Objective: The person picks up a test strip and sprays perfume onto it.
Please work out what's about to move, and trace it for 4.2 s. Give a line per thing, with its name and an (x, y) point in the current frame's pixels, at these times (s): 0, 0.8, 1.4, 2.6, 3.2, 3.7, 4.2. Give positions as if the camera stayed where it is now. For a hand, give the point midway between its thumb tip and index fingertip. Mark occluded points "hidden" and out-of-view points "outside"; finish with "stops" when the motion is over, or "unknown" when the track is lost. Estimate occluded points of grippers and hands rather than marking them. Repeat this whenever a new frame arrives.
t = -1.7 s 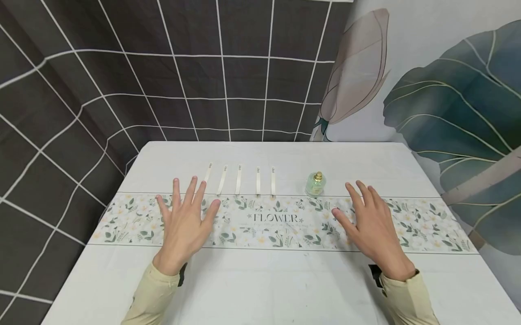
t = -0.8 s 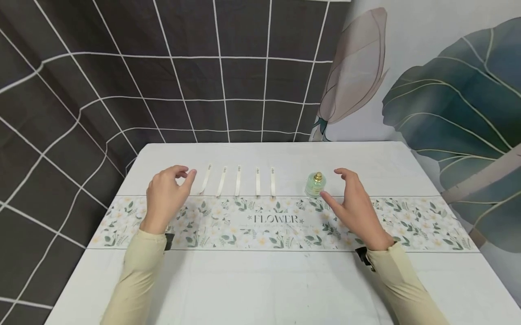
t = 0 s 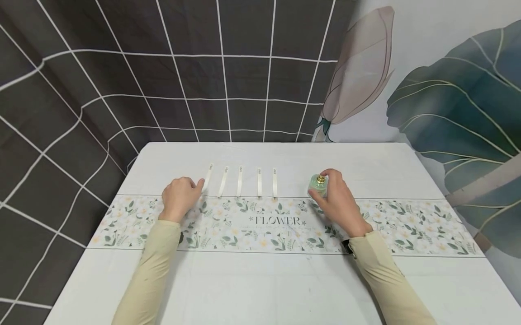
green glass perfume bottle: (318, 186) (318, 185) (318, 185) (320, 178) (330, 161) (324, 155) (302, 164)
white paper test strip: (208, 178) (208, 178) (209, 178) (204, 153) (210, 144) (217, 146) (226, 151)
left hand: (200, 186) (203, 196) (200, 195) (189, 168) (189, 165) (193, 168) (201, 171)
right hand: (321, 182) (320, 183) (321, 182) (324, 171) (342, 146) (329, 137) (303, 148)

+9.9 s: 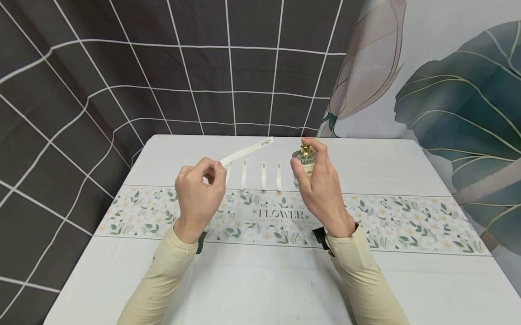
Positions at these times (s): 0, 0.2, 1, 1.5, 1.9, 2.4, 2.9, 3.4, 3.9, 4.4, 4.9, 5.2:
green glass perfume bottle: (304, 163) (305, 164) (305, 161) (304, 161) (306, 158) (322, 160) (320, 169) (319, 176) (319, 177) (317, 181) stops
white paper test strip: (246, 151) (246, 151) (244, 150) (223, 134) (215, 131) (203, 136) (209, 163) (212, 171) (212, 172) (213, 172) (215, 168) (215, 168)
left hand: (220, 170) (221, 171) (219, 166) (198, 149) (199, 150) (204, 157) (207, 171) (210, 177) (209, 181) (207, 183) (220, 182) (224, 190)
right hand: (303, 149) (303, 149) (303, 148) (303, 147) (306, 147) (322, 150) (320, 161) (318, 168) (318, 171) (315, 174) stops

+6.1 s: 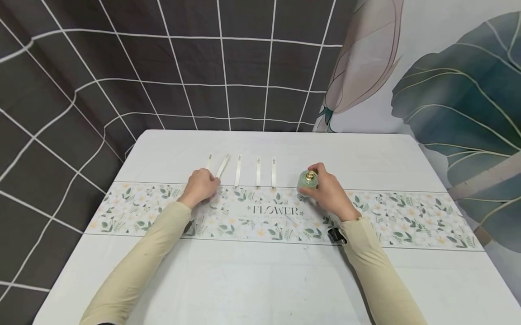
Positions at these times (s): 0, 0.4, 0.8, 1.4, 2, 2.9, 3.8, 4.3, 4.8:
green glass perfume bottle: (308, 182) (312, 167) (324, 154) (325, 150) (329, 156) (323, 161) (329, 156) stops
white paper test strip: (222, 167) (219, 151) (224, 131) (240, 132) (246, 137) (258, 142) (257, 142) (258, 141) hidden
left hand: (220, 183) (214, 167) (214, 154) (222, 156) (226, 163) (236, 168) stops
right hand: (308, 179) (312, 161) (327, 140) (323, 134) (325, 140) (319, 144) (327, 139) stops

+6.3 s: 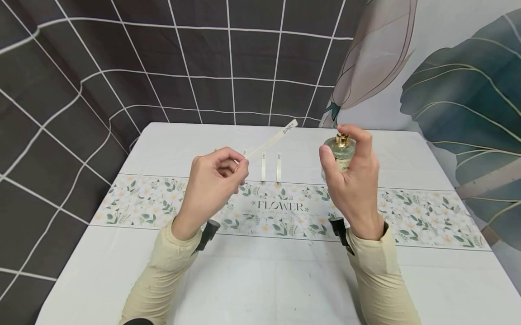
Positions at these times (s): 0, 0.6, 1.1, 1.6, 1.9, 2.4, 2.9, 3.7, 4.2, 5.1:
green glass perfume bottle: (339, 154) (341, 151) (335, 157) (330, 165) (325, 170) (324, 172) (323, 175) (322, 176) (322, 179) (332, 156)
white paper test strip: hidden (251, 115) (233, 125) (230, 153) (230, 158) (232, 163) (238, 162) stops
white paper test strip: (244, 155) (244, 155) (244, 155) (244, 155) (244, 155) (244, 155) (244, 155) (244, 155) (250, 163) (249, 122)
left hand: (251, 166) (237, 145) (234, 149) (232, 169) (229, 173) (230, 175) (235, 170) (246, 176) (247, 179) (243, 151)
right hand: (339, 135) (345, 131) (337, 143) (327, 156) (323, 161) (322, 165) (320, 168) (318, 172) (321, 175) (331, 146)

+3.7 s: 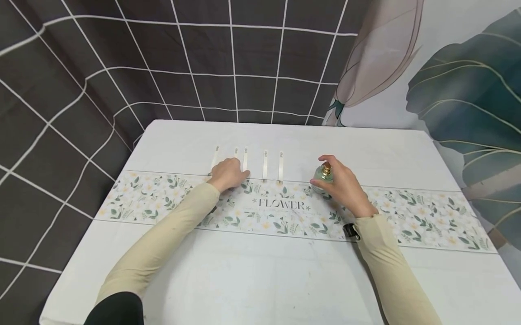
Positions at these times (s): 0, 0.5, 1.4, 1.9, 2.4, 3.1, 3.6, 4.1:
green glass perfume bottle: (324, 175) (323, 178) (333, 155) (338, 147) (338, 147) (342, 145) stops
white paper test strip: (245, 161) (249, 161) (244, 120) (254, 116) (265, 124) (270, 122) (265, 124) (265, 124)
left hand: (247, 174) (248, 176) (244, 148) (234, 153) (242, 158) stops
right hand: (320, 171) (323, 174) (332, 144) (335, 130) (335, 128) (340, 126) (343, 125) (345, 126)

